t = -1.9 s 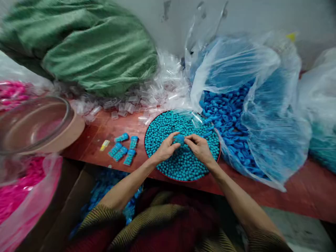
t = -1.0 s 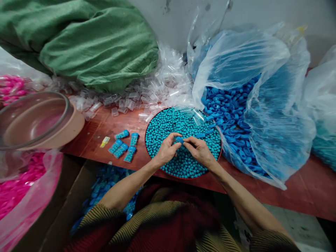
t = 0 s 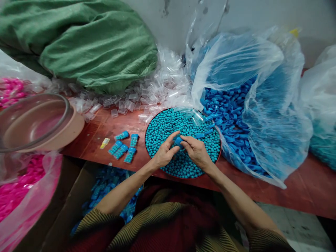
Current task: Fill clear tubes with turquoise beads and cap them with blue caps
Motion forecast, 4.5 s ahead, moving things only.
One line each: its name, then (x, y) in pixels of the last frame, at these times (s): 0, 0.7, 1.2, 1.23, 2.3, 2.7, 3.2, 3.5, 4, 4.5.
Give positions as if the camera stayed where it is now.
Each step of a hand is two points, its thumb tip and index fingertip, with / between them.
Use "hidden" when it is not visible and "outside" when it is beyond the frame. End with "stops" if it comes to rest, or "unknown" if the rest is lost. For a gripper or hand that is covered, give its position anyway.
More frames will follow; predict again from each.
clear tube of turquoise beads: (176, 143) (170, 137) (130, 141) (130, 139) (125, 138) stops
blue cap: (178, 141) (171, 133) (134, 137) (135, 136) (130, 134) stops
left hand: (180, 147)/(179, 133) (174, 137)/(174, 131) (130, 132)/(130, 127) (133, 132)/(134, 127) (177, 139)/(176, 135) (178, 137)/(177, 135) (181, 137)/(180, 137) (184, 136)/(183, 134) (187, 137)/(187, 131) (185, 139)/(184, 132)
right hand: (180, 143)/(177, 138) (167, 148)/(170, 129) (189, 142)/(184, 135) (192, 141)/(187, 135) (187, 138)/(188, 135) (188, 135)/(188, 129) (188, 137)/(187, 135) (188, 135)/(188, 135) (189, 135)/(184, 134) (188, 140)/(183, 140)

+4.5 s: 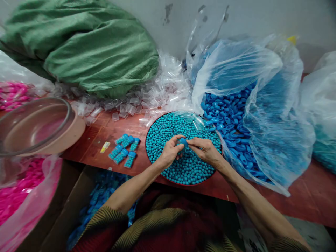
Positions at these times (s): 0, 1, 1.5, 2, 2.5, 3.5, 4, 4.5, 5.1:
clear tube of turquoise beads: (181, 145) (180, 149) (137, 140) (127, 144) stops
blue cap: (183, 141) (180, 143) (142, 137) (131, 139) stops
clear tube of turquoise beads: hidden hidden hidden (174, 137) (178, 137) (178, 138) (178, 138) (178, 142) (180, 144)
blue cap: hidden hidden hidden (204, 128) (189, 135) (182, 135) (181, 135) (180, 140) (183, 141)
left hand: (186, 145)/(185, 137) (184, 146)/(183, 141) (143, 140)/(143, 134) (176, 140)/(175, 135) (180, 139)/(179, 136) (183, 140)/(182, 132) (182, 141)/(181, 130) (184, 142)/(183, 136) (183, 145)/(181, 137)
right hand: (189, 145)/(184, 145) (173, 156)/(180, 138) (196, 140)/(193, 137) (205, 133)/(201, 134) (188, 137)/(191, 136) (185, 136)/(183, 138) (186, 138)/(182, 134) (188, 145)/(179, 142) (186, 140)/(184, 139)

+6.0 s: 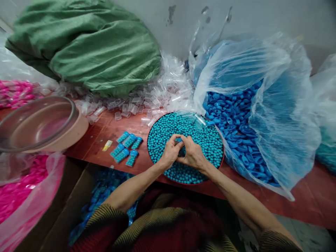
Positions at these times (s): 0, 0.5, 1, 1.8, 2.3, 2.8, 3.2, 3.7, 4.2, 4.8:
clear tube of turquoise beads: (181, 148) (180, 145) (171, 149) (126, 137) (129, 142) stops
blue cap: (180, 141) (182, 139) (171, 142) (132, 137) stops
clear tube of turquoise beads: hidden hidden hidden hidden (181, 129) (181, 132) (177, 138) (167, 133) (179, 142) (177, 146)
empty clear tube: hidden hidden hidden hidden (185, 131) (184, 135) (179, 142) (187, 138) stops
left hand: (186, 142)/(184, 140) (182, 142)/(182, 135) (173, 145)/(174, 136) (129, 137)/(123, 130) (186, 127)/(183, 124) (184, 124)/(183, 127) (184, 126)/(181, 131) (171, 119)/(169, 125) (187, 145)/(178, 137) (181, 154)/(180, 144)
right hand: (175, 155)/(178, 136) (173, 154)/(181, 130) (166, 153)/(171, 135) (198, 121)/(204, 114) (187, 133)/(184, 130) (184, 134)/(184, 139) (175, 140)/(176, 144) (186, 152)/(183, 149) (184, 145)/(183, 145) (191, 138)/(190, 131)

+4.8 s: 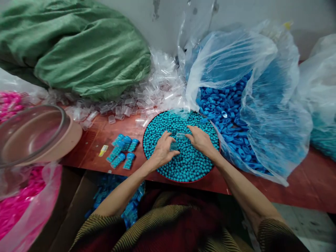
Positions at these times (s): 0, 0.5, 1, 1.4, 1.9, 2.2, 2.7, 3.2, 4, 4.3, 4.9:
clear tube of turquoise beads: (173, 145) (176, 143) (174, 145) (170, 145) (170, 145) (173, 144) (178, 150) (173, 150) (177, 147) (179, 146) (179, 149)
blue cap: hidden hidden hidden hidden hidden hidden hidden hidden hidden (201, 120) (184, 147)
right hand: (186, 135)/(186, 128) (181, 141)/(174, 136) (176, 143)/(171, 134) (185, 123)/(185, 116) (183, 120)/(186, 116) (191, 123)/(190, 121) (179, 146)/(175, 146) (192, 131)/(189, 133) (179, 139)/(175, 134) (198, 127)/(194, 122) (188, 148)/(182, 142)

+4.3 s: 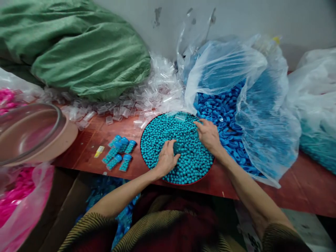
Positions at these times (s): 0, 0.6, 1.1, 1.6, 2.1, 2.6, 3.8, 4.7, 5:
clear tube of turquoise beads: (176, 148) (176, 151) (175, 147) (177, 153) (175, 155) (175, 157) (173, 159) (170, 168) (151, 166)
blue cap: (198, 122) (181, 148) (180, 143) (179, 150) (177, 151) (178, 153) (177, 157) (169, 161) (152, 159)
left hand: (178, 154)/(177, 141) (179, 154)/(178, 150) (175, 150)/(177, 145) (180, 154)/(180, 144) (180, 159)/(179, 143) (181, 158)/(180, 147) (179, 163)/(178, 151) (173, 163)/(173, 158) unknown
right hand: (195, 129)/(191, 124) (185, 149)/(179, 144) (185, 145)/(180, 140) (185, 152)/(179, 150) (183, 151)/(178, 149) (184, 157)/(178, 153) (184, 154)/(184, 145) (162, 177)/(169, 154) (179, 151)/(178, 142)

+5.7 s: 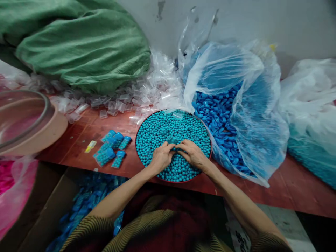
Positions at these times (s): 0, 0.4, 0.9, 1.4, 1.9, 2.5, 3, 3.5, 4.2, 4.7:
clear tube of turquoise beads: (173, 148) (171, 147) (168, 146) (169, 143) (169, 143) (170, 147) (167, 150) (168, 152) (168, 157) (167, 158)
blue cap: hidden hidden (191, 126) (186, 133) (182, 141) (173, 143) (169, 146) (171, 148) (168, 150) (167, 150)
left hand: (174, 151)/(176, 147) (173, 149)/(174, 145) (170, 148)/(171, 145) (170, 146)/(171, 145) (169, 146)/(171, 144) (172, 149)/(173, 140) (171, 148)/(171, 141) (170, 155)/(172, 141) (169, 153)/(170, 146) (172, 153)/(171, 145)
right hand: (178, 152)/(175, 149) (192, 129)/(192, 126) (190, 129)/(189, 126) (187, 137)/(186, 135) (182, 141)/(178, 140) (176, 144)/(173, 144) (175, 150)/(169, 147) (172, 153)/(169, 143) (162, 164)/(166, 146) (161, 165)/(166, 141)

